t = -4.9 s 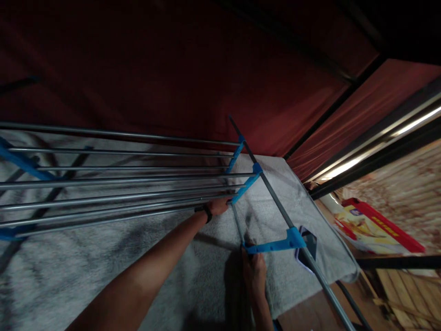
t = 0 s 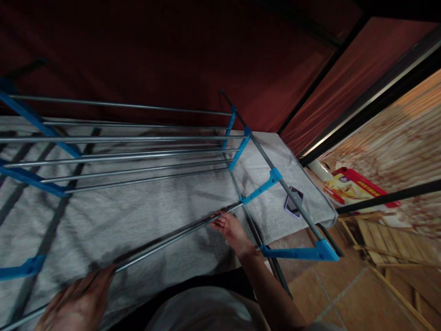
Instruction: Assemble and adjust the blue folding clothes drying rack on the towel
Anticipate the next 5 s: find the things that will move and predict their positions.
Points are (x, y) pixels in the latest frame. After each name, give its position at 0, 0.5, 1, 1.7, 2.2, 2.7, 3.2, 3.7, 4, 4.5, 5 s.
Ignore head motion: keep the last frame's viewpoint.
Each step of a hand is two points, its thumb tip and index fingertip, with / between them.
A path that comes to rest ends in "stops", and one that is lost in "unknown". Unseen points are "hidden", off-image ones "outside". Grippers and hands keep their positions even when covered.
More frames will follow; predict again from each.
gray metal rod: (155, 246) (164, 235) (170, 231) (178, 226) stops
right hand: (221, 213)/(218, 215) (203, 230)/(199, 220) (197, 227)/(189, 224) (199, 226)/(189, 224) (199, 225)/(189, 224) (198, 226)/(188, 224) (195, 227)/(188, 223) (194, 228)/(191, 224) stops

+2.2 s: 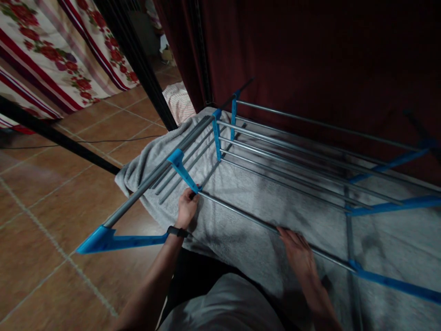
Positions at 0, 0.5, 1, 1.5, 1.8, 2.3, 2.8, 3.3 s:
left hand: (199, 194)/(199, 188) (199, 195)/(200, 192) (198, 196)/(199, 190) (200, 206)/(203, 193) (200, 203)/(205, 192) (199, 201)/(203, 191) (197, 198)/(197, 192) (198, 195)/(199, 193)

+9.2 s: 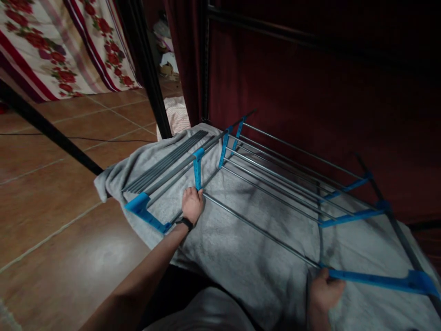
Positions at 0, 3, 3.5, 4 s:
gray metal rod: (255, 228) (247, 222) stops
right hand: (324, 269)/(329, 270) (327, 267)/(326, 266) (300, 281)/(303, 270) (293, 284)/(303, 272)

